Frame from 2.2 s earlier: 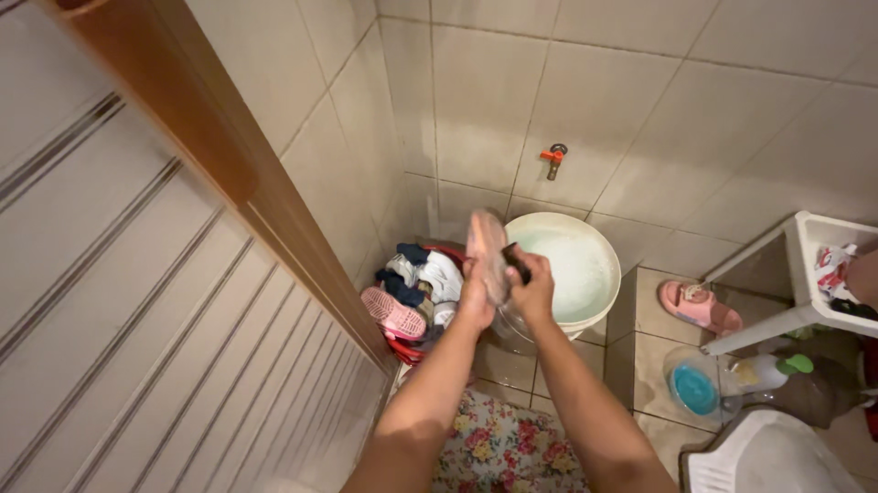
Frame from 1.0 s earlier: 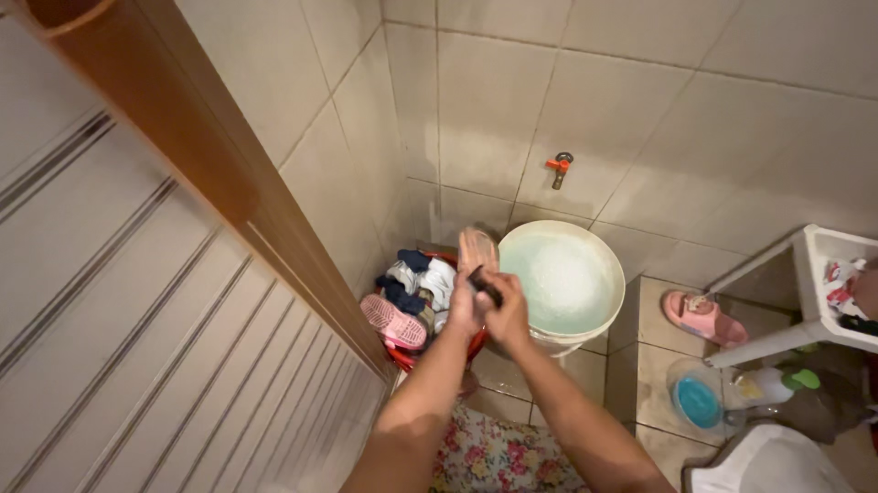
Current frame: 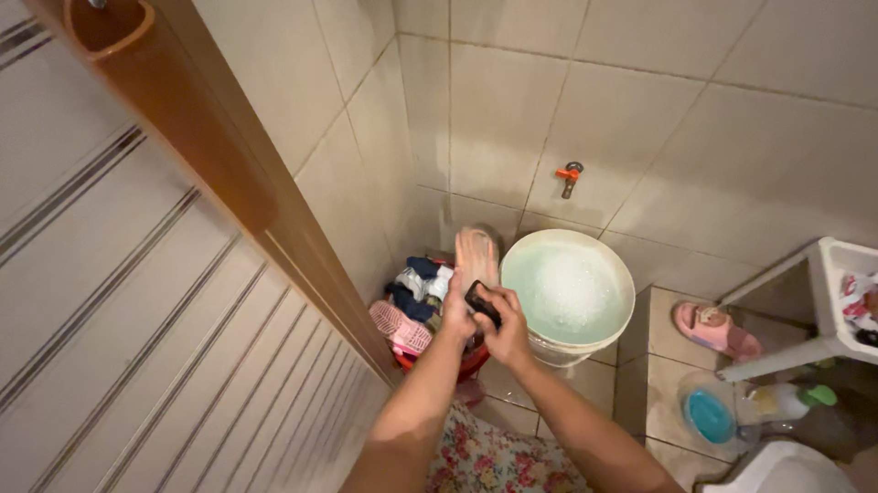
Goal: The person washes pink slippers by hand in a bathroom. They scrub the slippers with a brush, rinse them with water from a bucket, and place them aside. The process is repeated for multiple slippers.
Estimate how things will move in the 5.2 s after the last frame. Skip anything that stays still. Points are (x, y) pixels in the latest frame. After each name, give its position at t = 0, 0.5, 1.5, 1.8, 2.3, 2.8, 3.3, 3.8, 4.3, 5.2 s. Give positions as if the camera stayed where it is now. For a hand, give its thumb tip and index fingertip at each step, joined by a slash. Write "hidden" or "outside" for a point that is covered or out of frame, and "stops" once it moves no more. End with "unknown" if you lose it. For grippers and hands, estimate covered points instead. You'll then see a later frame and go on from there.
pink slipper: (476, 267) (488, 279) (506, 295) (496, 283) (504, 284) (504, 285) (511, 277) (523, 301) (518, 291) (526, 298)
black scrub brush: (483, 304) (518, 283) (544, 263) (523, 291) (525, 296) (528, 292) (503, 316) (564, 262) (541, 281) (568, 283)
left hand: (456, 272)/(478, 273) (467, 279)/(484, 273) (492, 312)/(498, 295) (483, 297)/(490, 288) (489, 287)/(496, 287) (491, 289)/(497, 288) (497, 286)/(500, 289) (516, 315)/(516, 303) (517, 308)/(514, 298) (520, 316)/(518, 301)
right hand: (479, 316)/(483, 292) (511, 288)/(520, 269) (536, 269)/(544, 245) (517, 303)/(519, 280) (532, 310)/(526, 291) (525, 302)/(527, 281) (518, 328)/(507, 310) (545, 270)/(555, 251) (536, 292)/(545, 271) (555, 291)/(567, 273)

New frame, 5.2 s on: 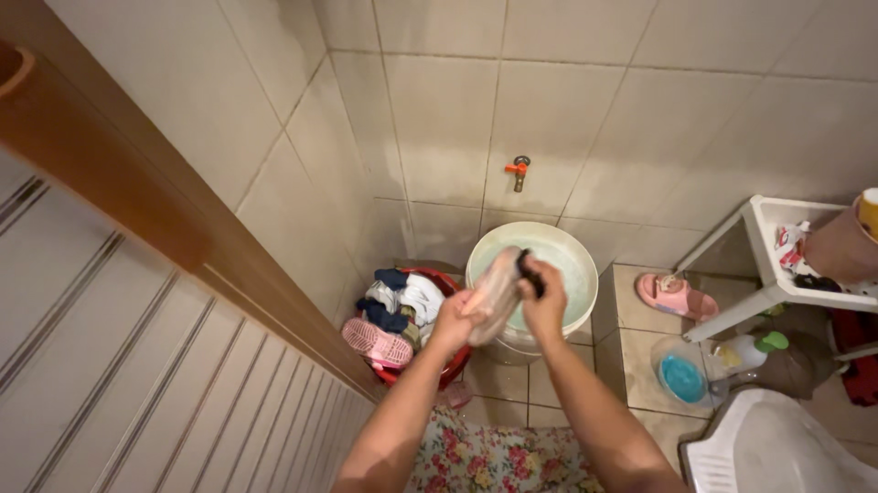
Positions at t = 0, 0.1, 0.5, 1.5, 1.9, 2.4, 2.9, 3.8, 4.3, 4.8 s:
pink slipper: (494, 294) (498, 293) (498, 295) (490, 293) (483, 292) (492, 290) (491, 297) (500, 285) (487, 308) (483, 321)
black scrub brush: (530, 274) (537, 267) (533, 274) (528, 278) (520, 277) (495, 315) (552, 290) (551, 272) (502, 292) (492, 292)
left hand: (490, 313)/(487, 298) (491, 312)/(488, 297) (491, 317)/(489, 301) (477, 314)/(482, 306) (473, 319)/(472, 302) (475, 315)/(477, 305) (474, 325)/(469, 306) (503, 305)/(494, 272) (506, 317)/(496, 292) (497, 311)/(492, 288)
right hand: (519, 283)/(527, 265) (526, 277)/(535, 259) (522, 286)/(531, 266) (518, 288)/(520, 264) (511, 289)/(513, 266) (509, 321)/(503, 300) (562, 277)/(549, 268) (536, 276)/(555, 255) (509, 315)/(510, 285) (505, 302)/(510, 271)

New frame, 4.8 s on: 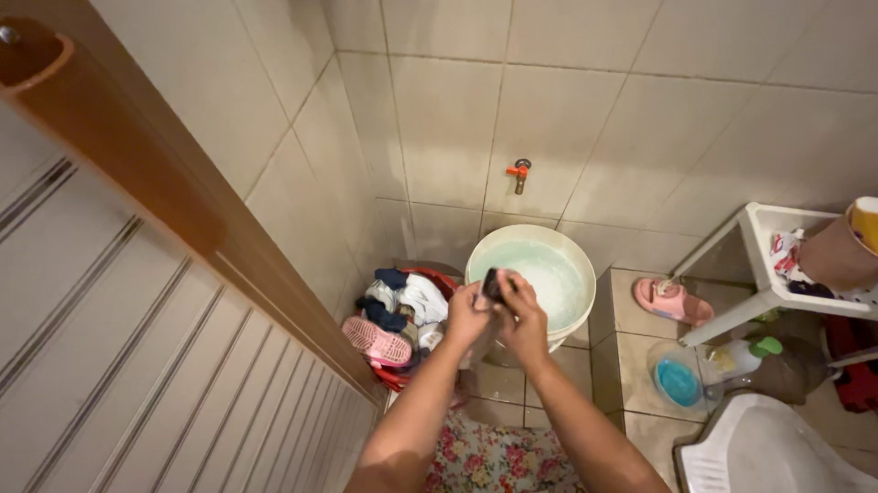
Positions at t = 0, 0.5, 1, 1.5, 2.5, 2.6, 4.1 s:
pink slipper: (484, 318) (493, 323) (487, 331) (490, 317) (489, 316) (487, 322) (442, 299)
black scrub brush: (494, 289) (526, 287) (491, 294) (526, 287) (526, 286) (503, 292) (495, 301)
left hand: (498, 308)/(493, 286) (497, 323)/(491, 301) (494, 312)/(487, 292) (491, 321)/(485, 294) (494, 318)/(486, 292) (497, 320)/(489, 293) (474, 318)/(481, 304)
right hand: (506, 299)/(511, 268) (523, 303)/(523, 272) (506, 310)/(492, 287) (526, 302)/(525, 270) (523, 304)/(518, 274) (520, 310)/(507, 281) (505, 323)/(497, 299)

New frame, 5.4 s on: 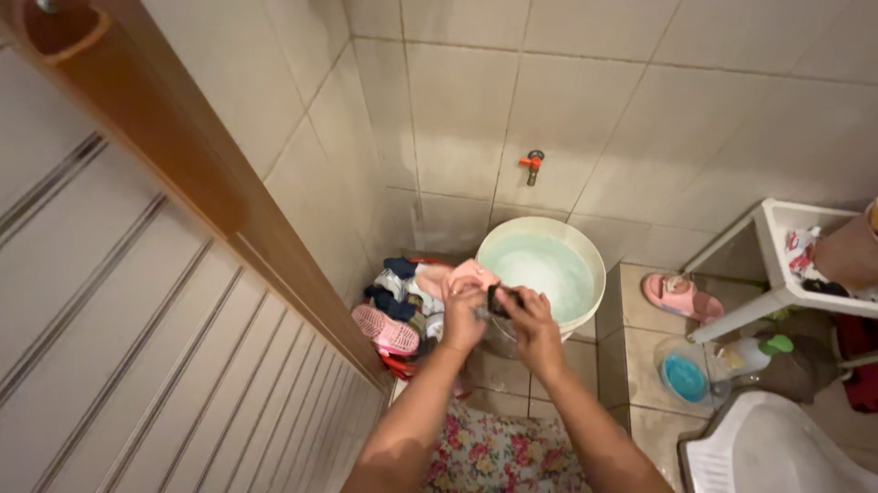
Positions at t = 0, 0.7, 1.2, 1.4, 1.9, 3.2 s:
pink slipper: (457, 282) (495, 293) (487, 302) (492, 295) (490, 302) (492, 303)
black scrub brush: (499, 301) (523, 280) (502, 288) (527, 287) (511, 284) (501, 296)
left hand: (483, 311)/(489, 303) (494, 303)/(489, 279) (484, 310)/(486, 289) (486, 307)/(481, 289) (488, 310)/(489, 293) (485, 296)/(499, 294)
right hand: (522, 321)/(508, 291) (524, 301)/(527, 267) (519, 307)/(514, 277) (527, 305)/(527, 271) (521, 307)/(515, 274) (508, 315)/(503, 286)

